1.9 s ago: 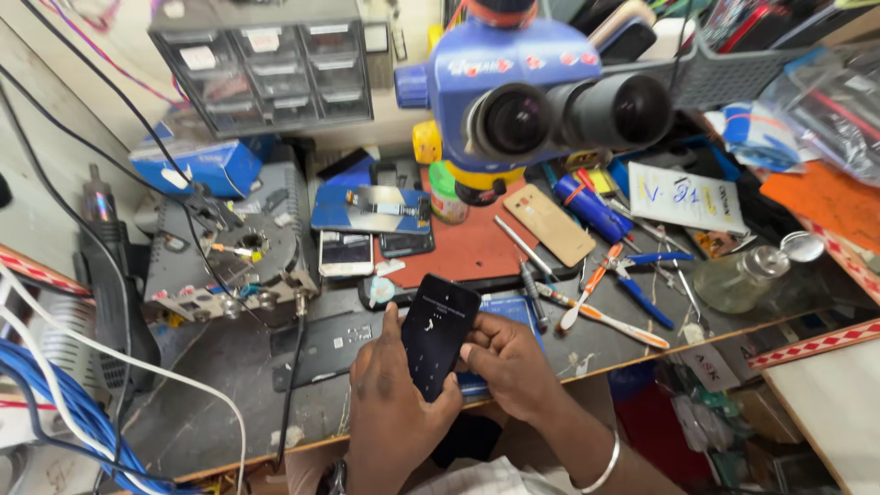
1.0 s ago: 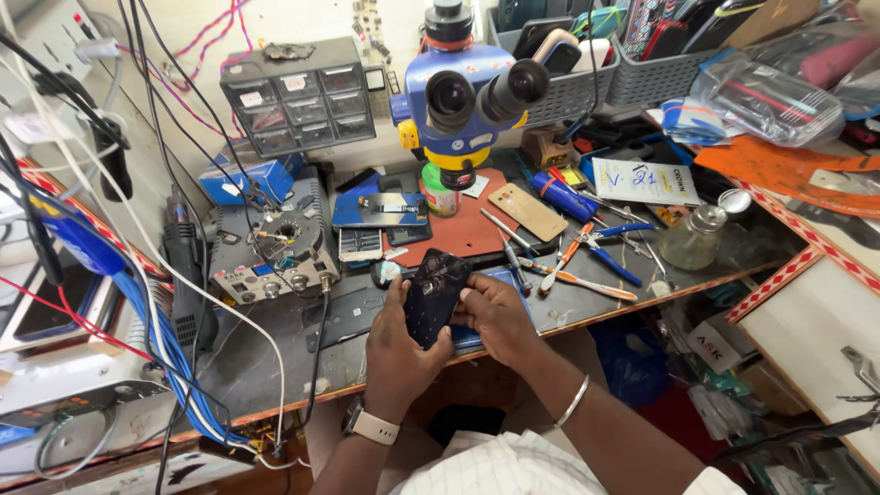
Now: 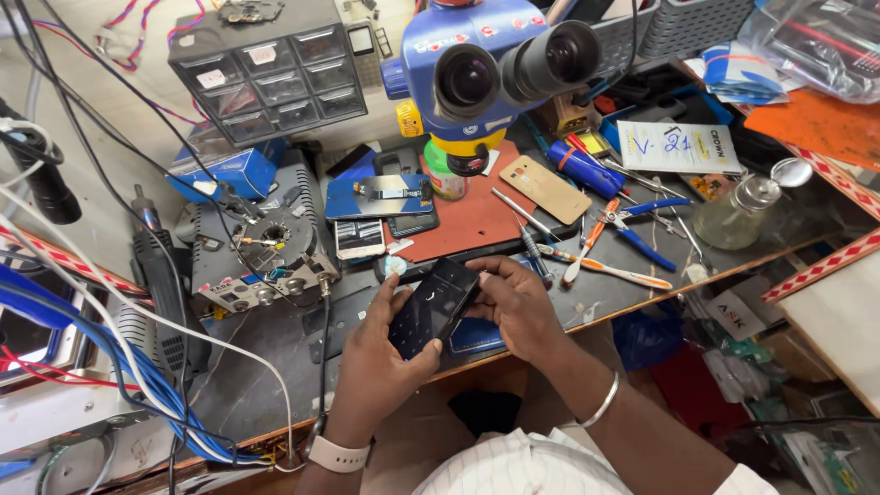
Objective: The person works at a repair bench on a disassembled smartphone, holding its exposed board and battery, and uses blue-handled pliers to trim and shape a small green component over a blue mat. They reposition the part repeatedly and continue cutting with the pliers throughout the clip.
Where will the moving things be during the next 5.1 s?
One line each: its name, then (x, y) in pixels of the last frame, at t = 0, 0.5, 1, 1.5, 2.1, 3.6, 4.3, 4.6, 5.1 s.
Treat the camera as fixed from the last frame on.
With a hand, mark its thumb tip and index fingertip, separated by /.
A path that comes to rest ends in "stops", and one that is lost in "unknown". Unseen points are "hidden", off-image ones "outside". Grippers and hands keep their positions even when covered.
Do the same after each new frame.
smartphone body with exposed battery: (430, 312) (430, 321) (435, 306) (433, 301) (413, 296) (443, 356) (448, 398) stops
smartphone screen panel: (433, 308) (438, 319) (444, 305) (446, 311) (471, 319) (505, 213) stops
left hand: (434, 345)/(390, 273) (421, 330)/(415, 284) (426, 308)/(446, 294) (412, 299)/(426, 266) (382, 296)/(387, 259) (422, 347)/(442, 327) (433, 372)/(455, 348) (429, 371)/(453, 351) (419, 376)/(437, 338)
right hand: (484, 275)/(469, 267) (493, 267)/(464, 264) (499, 256)/(473, 273) (494, 255)/(470, 270) (525, 248)/(478, 253) (486, 346)/(482, 292) (491, 395)/(500, 361) (490, 398)/(497, 381) (495, 405)/(506, 392)

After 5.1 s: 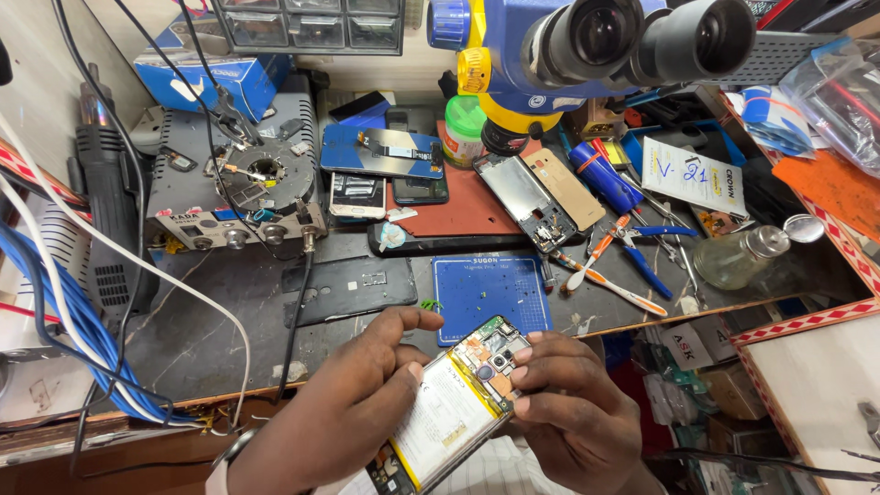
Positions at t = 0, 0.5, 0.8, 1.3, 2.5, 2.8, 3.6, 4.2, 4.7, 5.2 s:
smartphone body with exposed battery: (451, 406) (451, 410) (442, 355) (390, 276) (391, 269) (392, 269) (398, 261) (384, 290) stops
small green loop piece: (428, 304) (428, 304) (428, 304) (428, 304) (428, 304) (428, 304) (428, 304) (509, 314) (516, 316) (510, 312)
left hand: (421, 368)/(443, 327) (446, 366)/(477, 343) (403, 334)/(424, 302) (385, 279)/(341, 236) (415, 320)/(406, 283) (414, 318)/(412, 300) (417, 307)/(418, 299) (503, 317)/(498, 309) (504, 329)/(503, 307) (502, 317)/(497, 306)
right hand: (502, 414)/(521, 404) (501, 417)/(525, 391) (516, 351)/(545, 314) (507, 305)/(508, 291) (509, 309)/(511, 296) (509, 310)/(510, 297) (508, 312)/(510, 303) (513, 323)/(511, 299) stops

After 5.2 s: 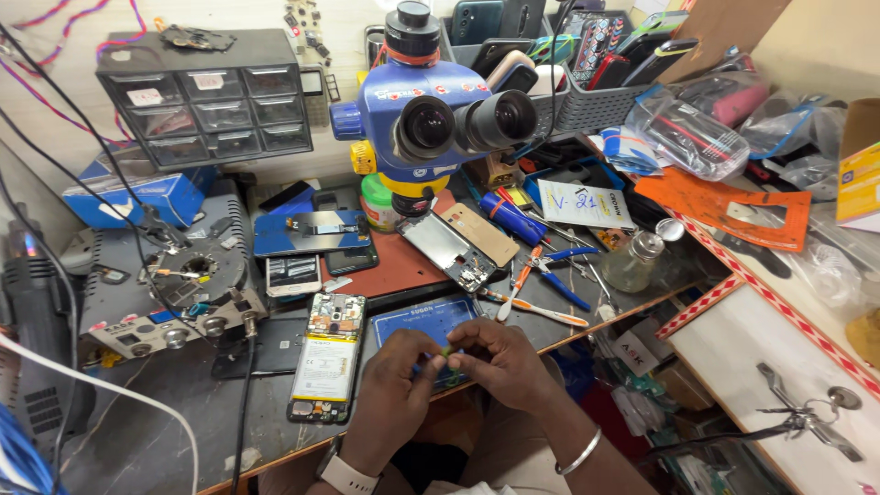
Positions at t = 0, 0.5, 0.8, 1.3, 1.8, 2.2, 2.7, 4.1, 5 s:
blue-handled cutting pliers: (553, 269) (559, 257) (570, 231) (511, 373) (495, 389) (483, 406) (466, 394) (513, 327) (481, 356)
small green loop piece: (447, 352) (439, 347) (434, 344) (426, 339) (433, 345) (438, 351) (444, 357) hidden hidden
left hand: (439, 358)/(433, 349) (420, 339)/(415, 337) (420, 340)/(419, 326) (415, 347)/(412, 326) (414, 346)/(413, 331) (416, 350)/(418, 332) (429, 364)/(435, 350) (416, 346)/(416, 342) (443, 369)/(443, 366)
right hand: (453, 360)/(452, 345) (553, 285)/(558, 263) (583, 226)/(589, 220) (545, 344)/(499, 361) (498, 408)/(488, 388) (489, 418)/(471, 414) (442, 428)/(454, 375) (519, 319)/(502, 322) (455, 371)/(461, 361)

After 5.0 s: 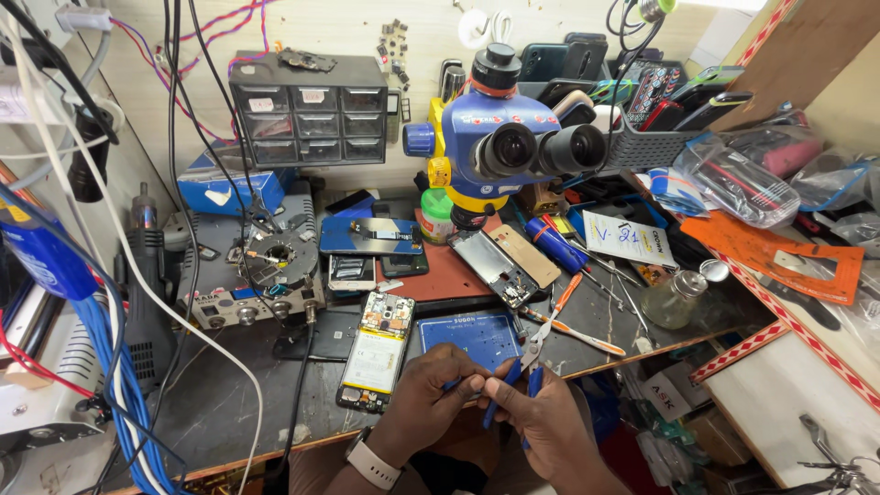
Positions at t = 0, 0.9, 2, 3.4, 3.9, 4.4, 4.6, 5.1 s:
blue-handled cutting pliers: (520, 374) (487, 417) (484, 436) stops
left hand: (484, 380)/(485, 377) (468, 377)/(469, 378) (469, 389)/(469, 393) stops
right hand: (494, 384)/(499, 377) (468, 455)/(467, 429) (472, 451)/(470, 462) (468, 450)/(464, 456) (467, 450)/(462, 452) (470, 449)/(464, 453) (470, 448)/(468, 455) (469, 444)/(472, 462)

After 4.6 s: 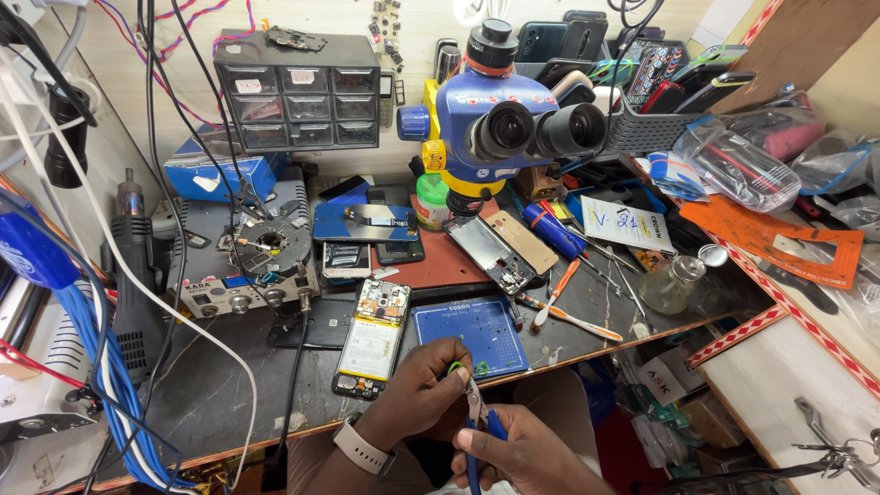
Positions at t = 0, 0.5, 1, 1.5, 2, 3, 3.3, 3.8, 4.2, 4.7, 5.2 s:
right hand: (465, 435)/(463, 441) (464, 431)/(467, 448) (463, 426)/(471, 440) (464, 439)/(462, 449) (463, 441)/(460, 450) (466, 442)/(465, 449) (463, 443)/(465, 453) (458, 434)/(479, 463) (461, 436)/(477, 461) (468, 435)/(476, 446) (467, 447)/(481, 462)

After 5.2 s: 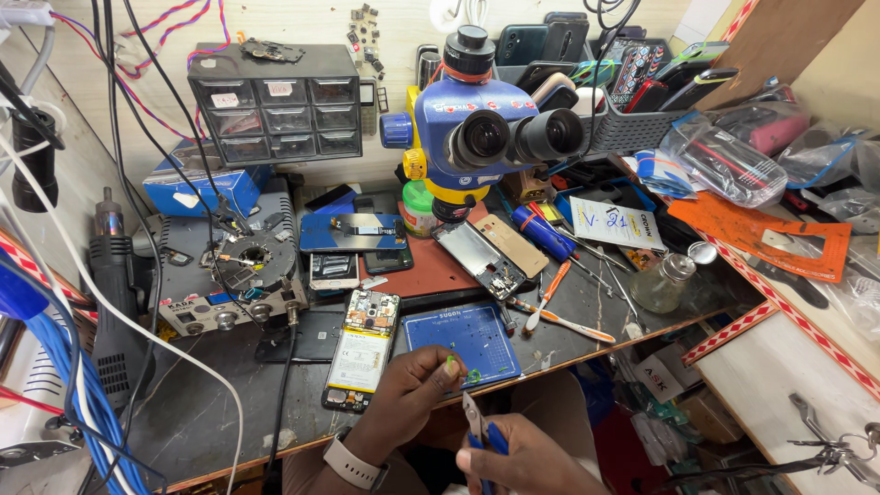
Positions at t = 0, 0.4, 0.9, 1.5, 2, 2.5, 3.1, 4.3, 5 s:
blue-handled cutting pliers: (480, 432) (475, 425) (474, 422) (475, 421) (474, 425) (474, 423) (475, 424) (482, 422) (485, 415)
small green loop piece: (451, 359) (456, 364) (460, 368) (459, 370) (459, 369) (459, 370) (460, 370) (460, 369) (472, 367)
left hand: (456, 367)/(465, 377) (456, 370)/(466, 378) (459, 374)/(466, 386) (458, 374)/(466, 386) (457, 374)/(464, 387) (459, 376)/(465, 385) (458, 376)/(466, 386) (463, 384)/(461, 388) (466, 384)/(462, 385)
right hand: (461, 456)/(477, 469) (460, 446)/(459, 452) (461, 438)/(463, 445) (456, 432)/(471, 449) (460, 440)/(458, 447) (458, 438)/(461, 448) (460, 431)/(463, 455) (461, 428)/(473, 457) (469, 423)/(477, 428)

